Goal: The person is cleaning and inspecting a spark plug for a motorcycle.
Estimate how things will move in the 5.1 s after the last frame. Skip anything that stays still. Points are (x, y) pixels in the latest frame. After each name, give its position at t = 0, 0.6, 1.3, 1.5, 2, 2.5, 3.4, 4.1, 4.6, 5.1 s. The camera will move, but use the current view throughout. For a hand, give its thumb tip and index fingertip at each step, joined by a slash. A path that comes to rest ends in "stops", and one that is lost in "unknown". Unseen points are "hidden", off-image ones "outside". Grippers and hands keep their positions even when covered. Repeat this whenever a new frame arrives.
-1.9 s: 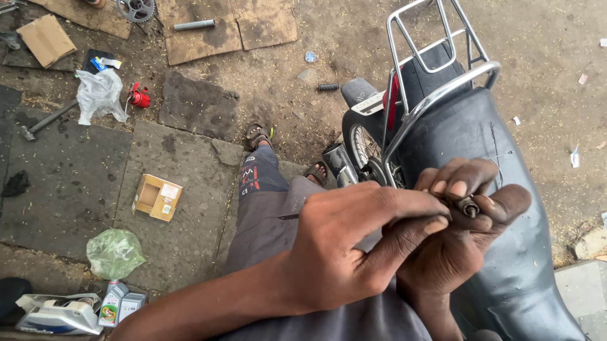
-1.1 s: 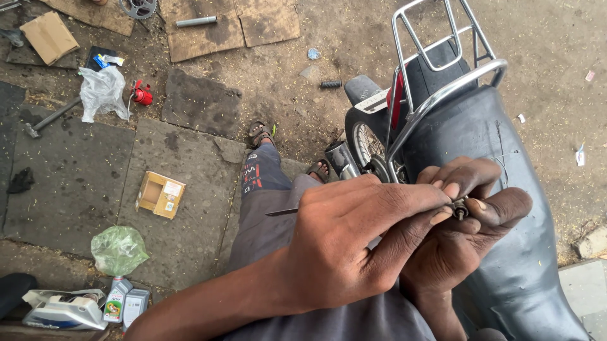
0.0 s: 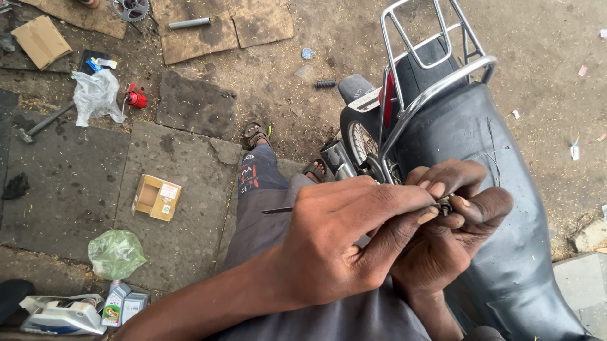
spark plug: (443, 206) (467, 206) (472, 221) (472, 225) (475, 227) (470, 244) (458, 236) (456, 226) (455, 227) (449, 226)
thin hacksaw blade: (279, 210) (289, 215) (348, 222) (367, 224) (459, 222) (302, 179) (272, 186) (271, 195) (272, 189) (265, 199)
left hand: (424, 214)/(426, 198) (442, 227)/(435, 214) (441, 218)/(438, 210) (434, 229)/(453, 216) (440, 226)/(453, 206) (447, 230)/(474, 223) (438, 219)/(468, 216) (432, 224)/(456, 217) (433, 211)/(461, 207) (426, 221)/(459, 204)
right hand: (441, 208)/(458, 213) (477, 225)/(476, 206) (491, 232)/(465, 219) (488, 244)/(475, 211) (514, 248)/(468, 218) (485, 262)/(465, 230) (489, 238)/(455, 218) (479, 223)/(452, 214) (483, 230)/(451, 214) (469, 227)/(448, 216)

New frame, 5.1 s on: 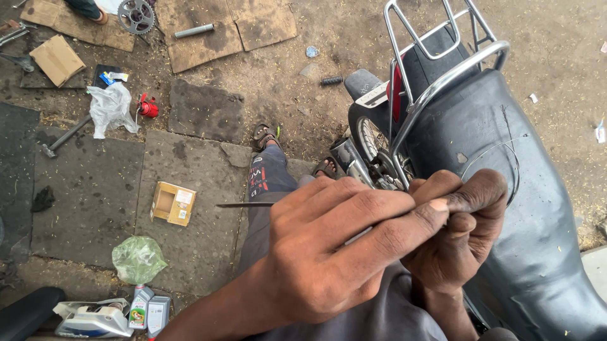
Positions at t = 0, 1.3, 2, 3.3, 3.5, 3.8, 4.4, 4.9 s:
spark plug: (446, 223) (440, 211) hidden (451, 214) (452, 214) (449, 214) (443, 212) (446, 208)
thin hacksaw blade: (251, 205) (237, 208) (247, 188) (261, 185) (261, 186) (258, 190) (249, 192) (257, 187)
left hand: (414, 220)/(444, 203) (404, 224)/(420, 214) (415, 213)/(439, 197) (426, 207)/(436, 196) (424, 210)/(444, 191) (422, 212)/(438, 188) (410, 211)/(430, 189) (409, 208)/(430, 188)
right hand: (466, 223)/(446, 212) (458, 228)/(449, 211) (454, 220)/(452, 207) (460, 216)/(458, 207) (460, 217)/(457, 205) (456, 225)/(456, 207) (445, 216)/(460, 199) (448, 219)/(457, 202)

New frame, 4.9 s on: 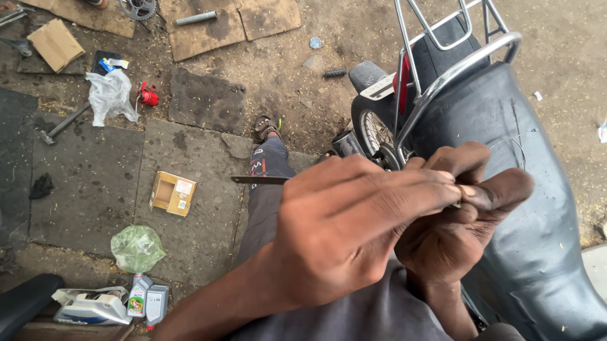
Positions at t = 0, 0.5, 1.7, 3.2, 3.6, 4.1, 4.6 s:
spark plug: (456, 204) (449, 205) (458, 211) (427, 223) (448, 216) (465, 230) (461, 230)
thin hacksaw blade: (264, 180) (262, 180) (270, 182) (262, 142) (281, 155) (281, 163) (273, 166)
left hand: (421, 204)/(446, 184) (423, 201)/(444, 183) (436, 200)/(468, 182) (423, 208)/(457, 192) (408, 192)/(436, 188) (468, 242)/(470, 235) (459, 244)/(463, 239)
right hand: (460, 216)/(468, 198) (458, 219)/(463, 201) (473, 223)/(474, 198) (458, 218)/(436, 208) (473, 229)/(456, 196) (488, 229)/(461, 219) (488, 230)/(458, 222)

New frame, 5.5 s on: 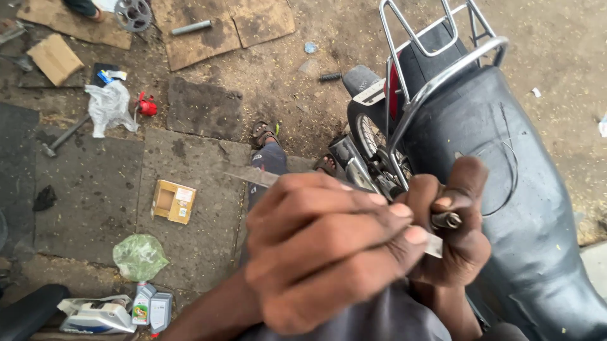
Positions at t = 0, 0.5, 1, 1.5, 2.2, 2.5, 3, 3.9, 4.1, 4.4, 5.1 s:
spark plug: (448, 220) (453, 229) (447, 236) (454, 230) (449, 230) (444, 230) (451, 254) (453, 233) (450, 231) (442, 219) (462, 231)
thin hacksaw blade: (258, 176) (274, 167) (275, 169) (274, 161) (270, 169) (269, 167) (399, 179) (270, 167) (270, 168) (269, 173) (266, 198)
left hand: (428, 244)/(418, 242) (446, 233)/(445, 231) (441, 225)/(441, 235) (433, 225)/(428, 221) (447, 231)/(446, 231) (441, 226)/(438, 230) (383, 174)/(378, 169) (444, 231)/(441, 235) (441, 229)/(439, 231) (419, 211)/(431, 224) (424, 218)/(446, 211)
right hand: (472, 231)/(447, 212) (464, 230)/(453, 220) (473, 241)/(448, 228) (473, 228)/(455, 224) (475, 229)/(450, 221) (472, 232)/(444, 222) (482, 245)/(457, 237) (480, 232)/(452, 220) (470, 230)/(453, 215) (462, 212)/(439, 216) (485, 233)/(469, 212)

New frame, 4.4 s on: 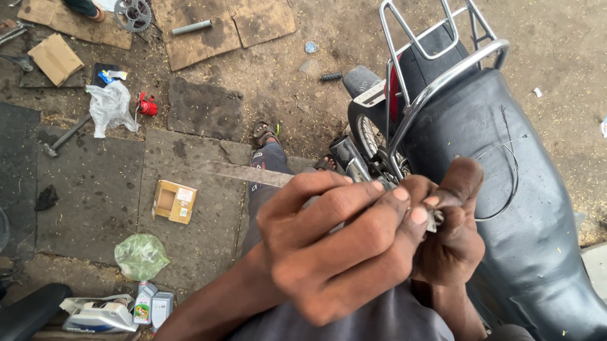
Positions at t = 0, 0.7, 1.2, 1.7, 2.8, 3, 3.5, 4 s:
spark plug: (436, 217) (456, 229) (447, 230) (441, 229) (437, 229) (432, 227) (425, 219) (430, 219)
thin hacksaw blade: (258, 176) (255, 202) (236, 216) (239, 216) (232, 214) (230, 213) (231, 212) (246, 207)
left hand: (410, 210)/(422, 224) (415, 217)/(436, 210) (413, 220)/(441, 215) (406, 233)/(424, 217) (405, 228)/(415, 214) (401, 224)/(410, 210) (399, 224)/(411, 212) (400, 233)/(409, 219)
right hand: (456, 209)/(433, 214) (479, 230)/(462, 209) (464, 234)/(457, 218) (461, 236)/(459, 222) (453, 237)/(457, 215) (448, 235)/(450, 220) (440, 231)/(449, 208) (449, 234)/(450, 215)

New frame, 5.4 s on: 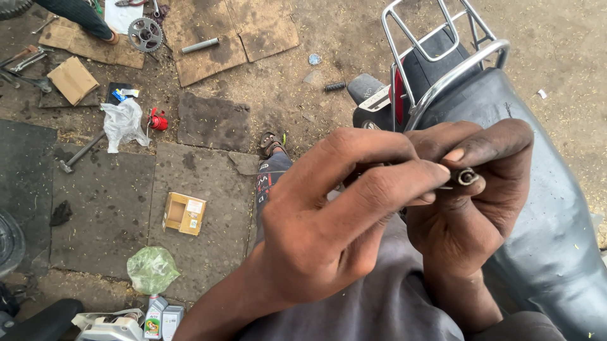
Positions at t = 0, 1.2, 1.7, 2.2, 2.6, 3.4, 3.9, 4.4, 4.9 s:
spark plug: (464, 176) (464, 190) (439, 183) hidden hidden (460, 234) stops
thin hacksaw blade: (442, 188) (239, 200) (223, 242) (350, 221) (323, 243) (239, 233) (232, 237) (229, 214) (231, 203)
left hand: (420, 179)/(441, 170) (431, 216)/(458, 169) (407, 215)/(425, 162) (351, 227)/(344, 206) (327, 237)/(317, 227) (419, 254)/(428, 213) (426, 246)/(434, 214) (444, 248)/(454, 222) (432, 223)/(456, 210)
right hand: (468, 177)/(466, 152) (447, 179)/(464, 180) (430, 174)/(465, 185) (520, 301)/(535, 293) (568, 301)/(543, 289) (456, 237)/(462, 231) (455, 232)/(463, 227) (488, 239)/(463, 226) (487, 226)/(460, 228)

